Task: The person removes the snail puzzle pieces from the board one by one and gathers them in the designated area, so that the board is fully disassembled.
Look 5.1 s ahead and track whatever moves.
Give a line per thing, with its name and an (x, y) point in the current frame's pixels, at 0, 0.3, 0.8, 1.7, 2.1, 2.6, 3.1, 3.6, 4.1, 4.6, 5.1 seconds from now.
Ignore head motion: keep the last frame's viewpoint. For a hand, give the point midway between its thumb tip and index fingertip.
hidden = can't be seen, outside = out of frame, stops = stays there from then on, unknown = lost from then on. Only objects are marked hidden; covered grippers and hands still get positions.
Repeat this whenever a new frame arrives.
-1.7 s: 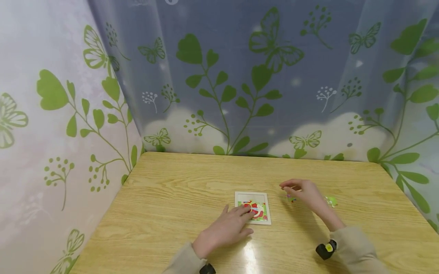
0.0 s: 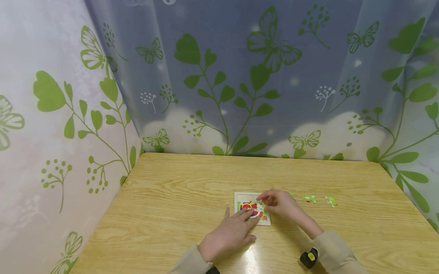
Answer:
white, green and red puzzle piece: (261, 207) (261, 206) (261, 203) (288, 201) (311, 204) (333, 217) stops
right hand: (260, 200) (259, 200) (262, 195) (288, 193) (310, 197) (329, 209) (331, 209) (327, 196) (301, 184) (275, 184) (256, 192)

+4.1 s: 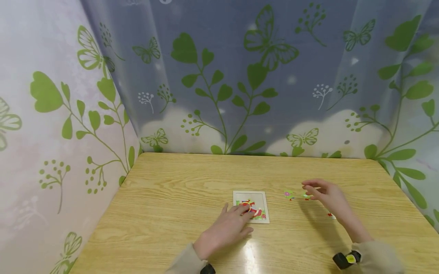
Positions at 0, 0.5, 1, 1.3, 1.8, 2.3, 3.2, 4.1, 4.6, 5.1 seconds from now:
red and yellow striped puzzle piece: (250, 204) (250, 204) (250, 204) (250, 204) (250, 205) (250, 204) (257, 196) (296, 198) (313, 208) (312, 214)
left hand: (252, 216) (243, 214) stops
right hand: (299, 182) (273, 182) (255, 190) (250, 191) (248, 194) (247, 195) (255, 188) (293, 188) (308, 198) (304, 204)

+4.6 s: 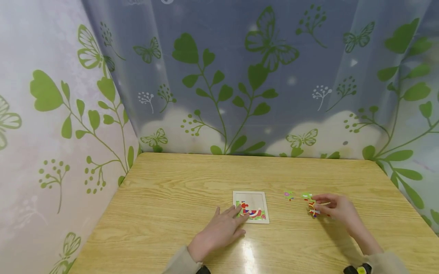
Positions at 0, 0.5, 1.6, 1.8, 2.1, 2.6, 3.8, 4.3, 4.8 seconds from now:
green puzzle piece with red patch: (242, 205) (242, 205) (242, 205) (242, 205) (242, 205) (242, 205) (242, 205) (242, 203) (252, 194)
right hand: (307, 199) (304, 204) (292, 181) (284, 181) (269, 183) (250, 189) (241, 197) (242, 197) (251, 187)

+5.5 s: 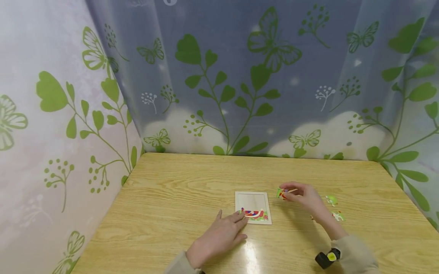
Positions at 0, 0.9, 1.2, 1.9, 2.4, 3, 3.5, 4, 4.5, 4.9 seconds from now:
green puzzle piece with red patch: (282, 194) (293, 210) stops
left hand: (245, 223) (246, 223) (246, 223) (247, 223) (255, 224) stops
right hand: (278, 188) (288, 205) (288, 204) (283, 195) (267, 195) (259, 199) (258, 200) stops

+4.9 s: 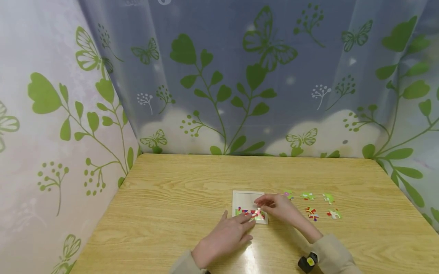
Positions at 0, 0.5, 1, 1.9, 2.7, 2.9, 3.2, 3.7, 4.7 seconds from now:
red and green corner puzzle piece: (260, 215) (260, 214) (262, 204) (292, 205) (333, 217) (337, 226) (341, 231) stops
right hand: (256, 202) (257, 204) (260, 197) (289, 197) (327, 209) (331, 216) (333, 222) (331, 221) (314, 197)

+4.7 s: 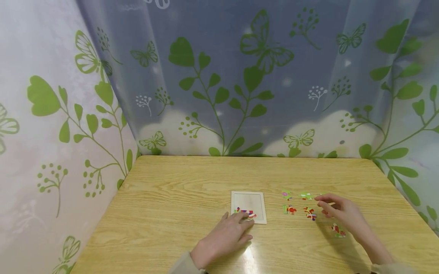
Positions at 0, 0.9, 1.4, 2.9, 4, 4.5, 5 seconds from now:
purple, white and red puzzle piece: (250, 214) (250, 214) (250, 214) (249, 212) (273, 200) (299, 202) (313, 223)
left hand: (251, 224) (241, 222) unknown
right hand: (311, 197) (266, 193) (253, 200) (248, 206) (271, 194) (295, 197) (308, 216)

